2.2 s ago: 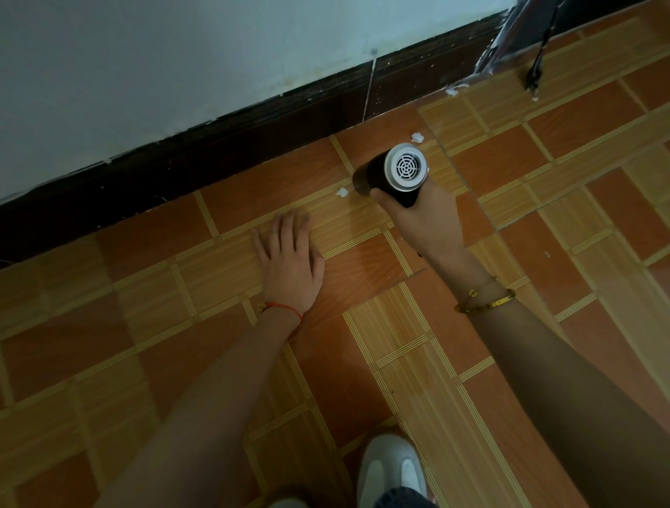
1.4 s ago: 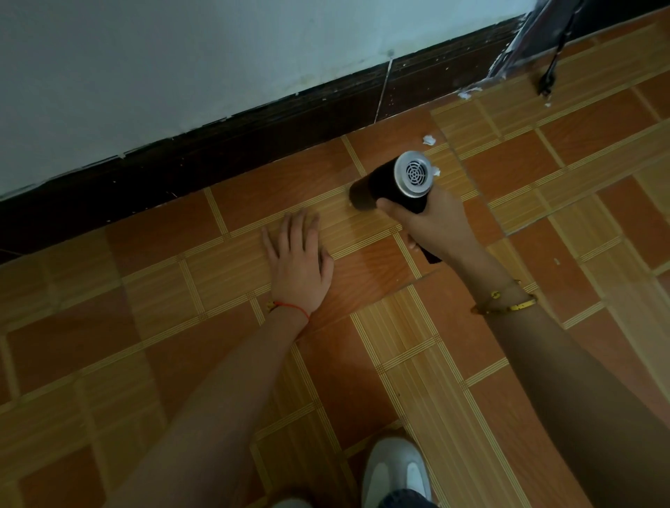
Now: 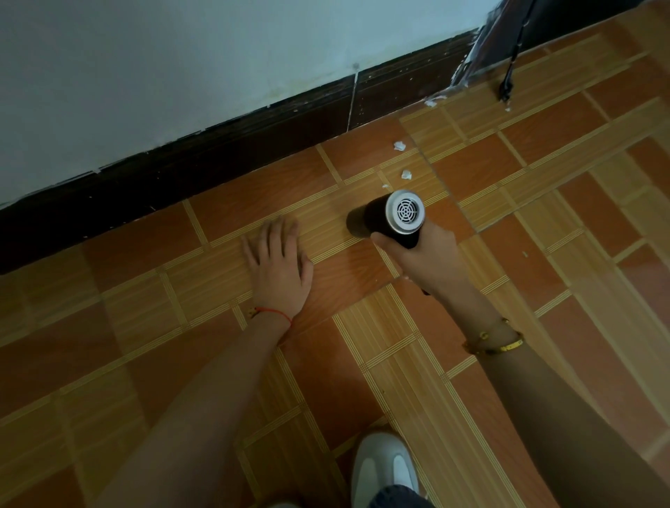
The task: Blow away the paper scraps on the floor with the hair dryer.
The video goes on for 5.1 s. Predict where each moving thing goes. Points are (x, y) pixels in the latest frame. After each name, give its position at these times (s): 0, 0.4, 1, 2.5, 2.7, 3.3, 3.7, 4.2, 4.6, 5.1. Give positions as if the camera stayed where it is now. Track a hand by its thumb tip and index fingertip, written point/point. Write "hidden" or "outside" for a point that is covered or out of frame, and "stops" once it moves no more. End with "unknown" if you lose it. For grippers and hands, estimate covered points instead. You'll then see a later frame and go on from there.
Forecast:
black and silver hair dryer: (393, 218) (444, 213) (432, 195) (402, 216) (402, 218) (407, 218) (415, 216) (435, 183) (423, 180) (452, 170)
white paper scrap: hidden (390, 201) (384, 204) (361, 227) (356, 230) (361, 230) hidden hidden hidden hidden
left hand: (302, 254)/(290, 225) (318, 245)/(306, 218) (335, 239)/(325, 210) stops
right hand: (372, 234)/(394, 223) (420, 222)/(451, 212) (409, 204)/(435, 198) (384, 231)/(408, 206) (385, 233)/(406, 216) (392, 236)/(414, 228) (397, 230)/(422, 213) (412, 191)/(441, 181) (404, 191)/(432, 172) (429, 176)/(454, 176)

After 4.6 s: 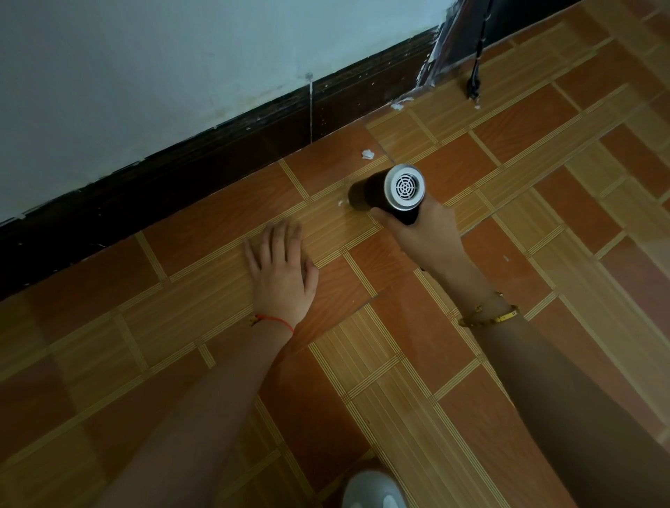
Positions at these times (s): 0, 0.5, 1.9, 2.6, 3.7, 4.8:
black and silver hair dryer: (393, 193) (422, 179) (380, 184) (355, 191) (418, 166) (385, 177)
right hand: (373, 206)/(402, 182) (398, 189)/(427, 184) (359, 200)/(387, 178) (338, 209)/(363, 178) (394, 176)/(427, 163) (365, 194)/(394, 162)

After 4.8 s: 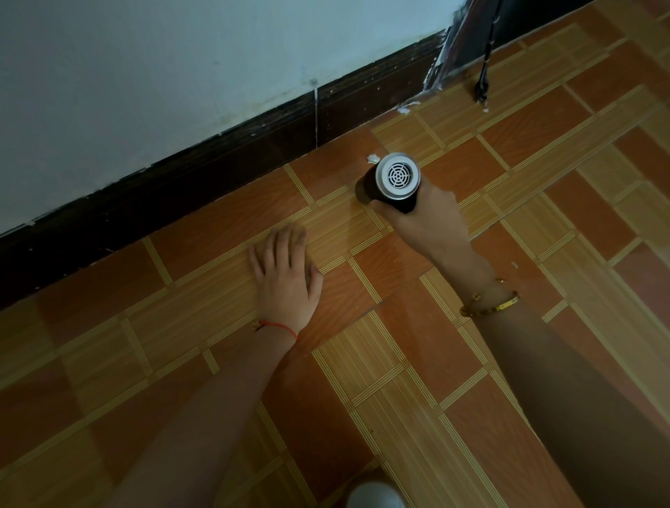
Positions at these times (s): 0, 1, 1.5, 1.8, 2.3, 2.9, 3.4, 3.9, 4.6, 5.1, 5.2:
black and silver hair dryer: (390, 182) (427, 166) (405, 140) (385, 145) (367, 149) (352, 137) (354, 136) (370, 142) (427, 134) (387, 130) (382, 127)
white paper scrap: (373, 158) (373, 158) (360, 155) (341, 155) (326, 152) hidden hidden hidden (347, 136) stops
left hand: (311, 265)/(299, 234) (309, 264)/(298, 233) (310, 264)/(298, 233) (311, 264)/(299, 233) (310, 265)/(298, 234) (311, 263)/(298, 234) (312, 264)/(299, 234) (311, 264)/(299, 234) (309, 242)/(295, 228) (305, 230)/(294, 202) (305, 230)/(294, 202)
right hand: (370, 200)/(399, 168) (400, 173)/(429, 175) (379, 149)/(406, 149) (363, 159)/(388, 152) (350, 165)/(370, 152) (331, 147)/(351, 140) (332, 148)/(357, 137) (352, 153)/(368, 164) (403, 134)/(426, 144) (369, 140)/(382, 158) (362, 139)/(377, 152)

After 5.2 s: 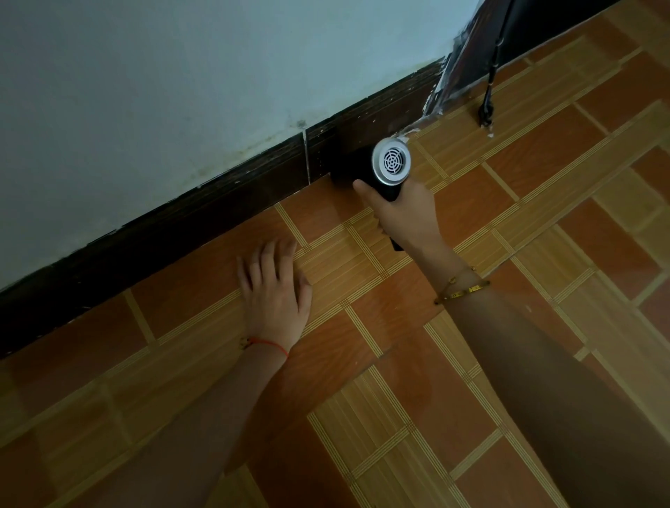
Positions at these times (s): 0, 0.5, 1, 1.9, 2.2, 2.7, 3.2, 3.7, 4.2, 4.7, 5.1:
black and silver hair dryer: (378, 168) (385, 167) (386, 168) (369, 168) (337, 192) (338, 187) (372, 172) (397, 156) (434, 133) (428, 136) (446, 132)
white paper scrap: (337, 173) (334, 170) (332, 174) (313, 178) hidden hidden hidden hidden hidden hidden hidden
right hand: (356, 182)/(373, 192) (358, 175)/(381, 182) (363, 180)/(380, 197) (346, 183)/(366, 189) (321, 211)/(343, 169) (321, 201)/(348, 165) (349, 184)/(382, 165) (372, 165)/(403, 162) (409, 138)/(448, 130) (405, 145)/(417, 163) (418, 129)/(443, 145)

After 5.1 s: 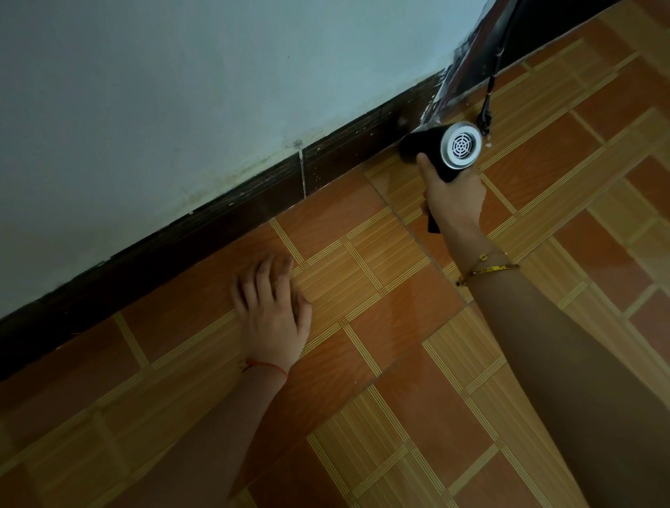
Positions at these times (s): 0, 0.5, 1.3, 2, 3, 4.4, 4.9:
black and silver hair dryer: (446, 150) (425, 171) (401, 282) (356, 300) (376, 307) (385, 304) (383, 290)
left hand: (297, 293)/(280, 262) (297, 293)/(280, 263) (282, 322)/(276, 292) (270, 374)/(260, 338) stops
right hand: (418, 149)/(442, 160) (398, 177)/(419, 185) (381, 303)/(402, 319) (336, 326)/(360, 293) (352, 333)/(380, 303) (358, 325)/(390, 292) (358, 314)/(388, 281)

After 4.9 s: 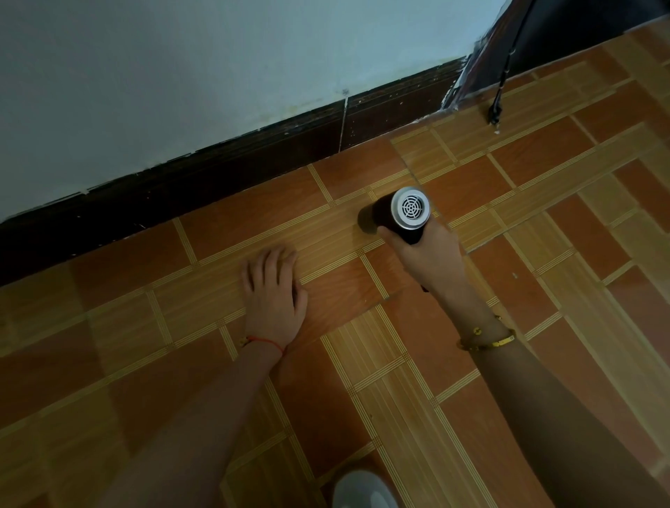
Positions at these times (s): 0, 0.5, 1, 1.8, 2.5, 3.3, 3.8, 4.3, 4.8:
black and silver hair dryer: (400, 214) (413, 212) (428, 205) (404, 198) (387, 187) (411, 207) (381, 222) (391, 210) (377, 216)
right hand: (379, 226)/(404, 212) (391, 221)/(417, 217) (404, 211)/(420, 222) (382, 210)/(410, 193) (370, 205)/(394, 184) (394, 222)/(415, 229) (367, 232)/(388, 203) (373, 224)/(394, 214) (361, 231)/(386, 207)

